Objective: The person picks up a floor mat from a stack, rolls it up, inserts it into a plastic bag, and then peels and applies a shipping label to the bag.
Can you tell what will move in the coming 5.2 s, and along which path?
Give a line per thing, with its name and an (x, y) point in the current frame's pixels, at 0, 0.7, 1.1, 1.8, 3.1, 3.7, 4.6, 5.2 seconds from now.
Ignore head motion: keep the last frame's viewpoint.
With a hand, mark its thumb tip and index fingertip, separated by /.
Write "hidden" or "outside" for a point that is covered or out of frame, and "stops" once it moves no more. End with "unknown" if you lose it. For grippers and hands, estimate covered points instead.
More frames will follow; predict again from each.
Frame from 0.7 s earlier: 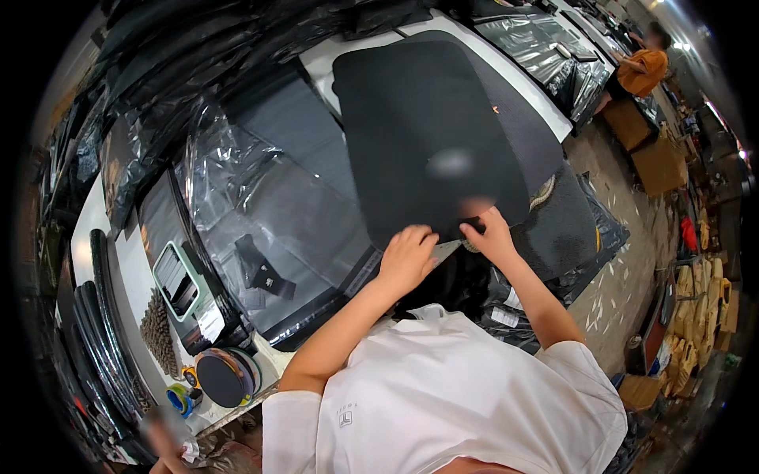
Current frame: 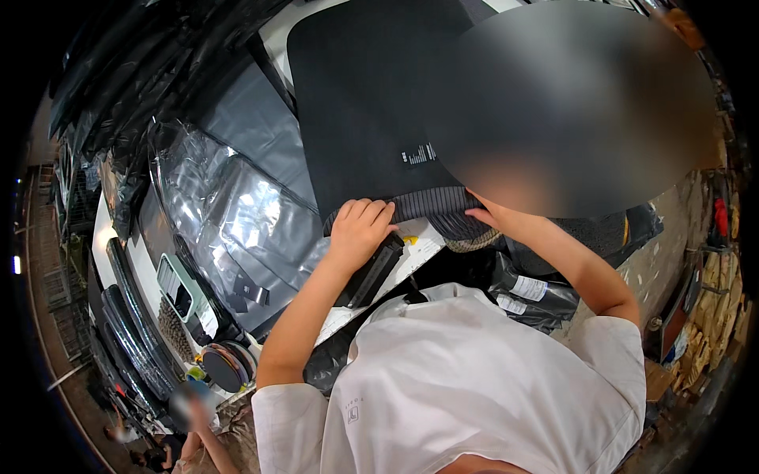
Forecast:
dark ribbed floor mat with cartoon print: (389, 116) (402, 123) (401, 100) (424, 159) (409, 154) (413, 162) (427, 172) (427, 172)
clear plastic bag: (228, 211) (228, 211) (228, 211) (228, 211) (228, 211) (227, 197) (249, 118) (266, 118)
left hand: (394, 225)/(392, 209) (395, 198)/(387, 194) (411, 175)/(402, 144) (424, 233)/(418, 210) (375, 167)/(364, 141) (184, 214)/(187, 218) (316, 139)/(313, 124) (254, 179)/(243, 163)
right hand: (471, 211)/(474, 193) (468, 202)/(469, 185) (442, 150)/(439, 131) (451, 240)/(447, 203) (407, 127)/(421, 130) (414, 137)/(432, 147) (371, 114)/(364, 119) (403, 84)/(393, 91)

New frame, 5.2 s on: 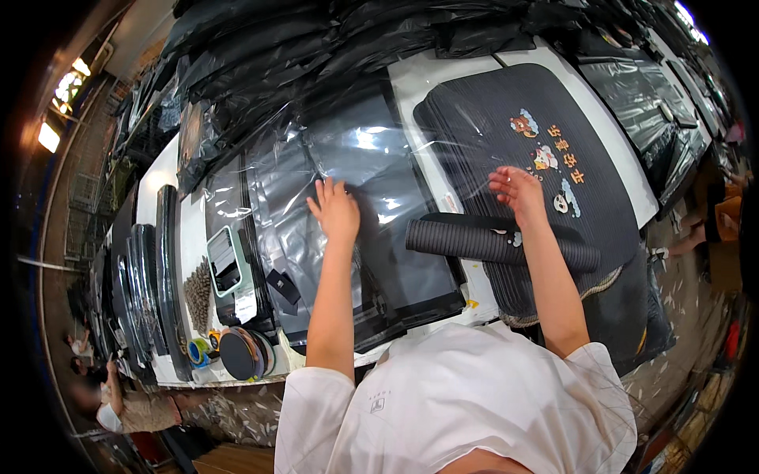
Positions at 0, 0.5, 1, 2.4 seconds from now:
dark ribbed floor mat with cartoon print: (498, 241) (498, 241) (498, 241) (503, 264)
clear plastic bag: (385, 152) (515, 153) (527, 159) (523, 166)
left hand: (350, 199)/(346, 181) (478, 207)/(491, 198) (474, 227)/(478, 222) (475, 239)/(466, 240)
right hand: (509, 170)/(498, 172) (590, 199)/(587, 196) (589, 246)/(598, 239) (521, 282)/(531, 259)

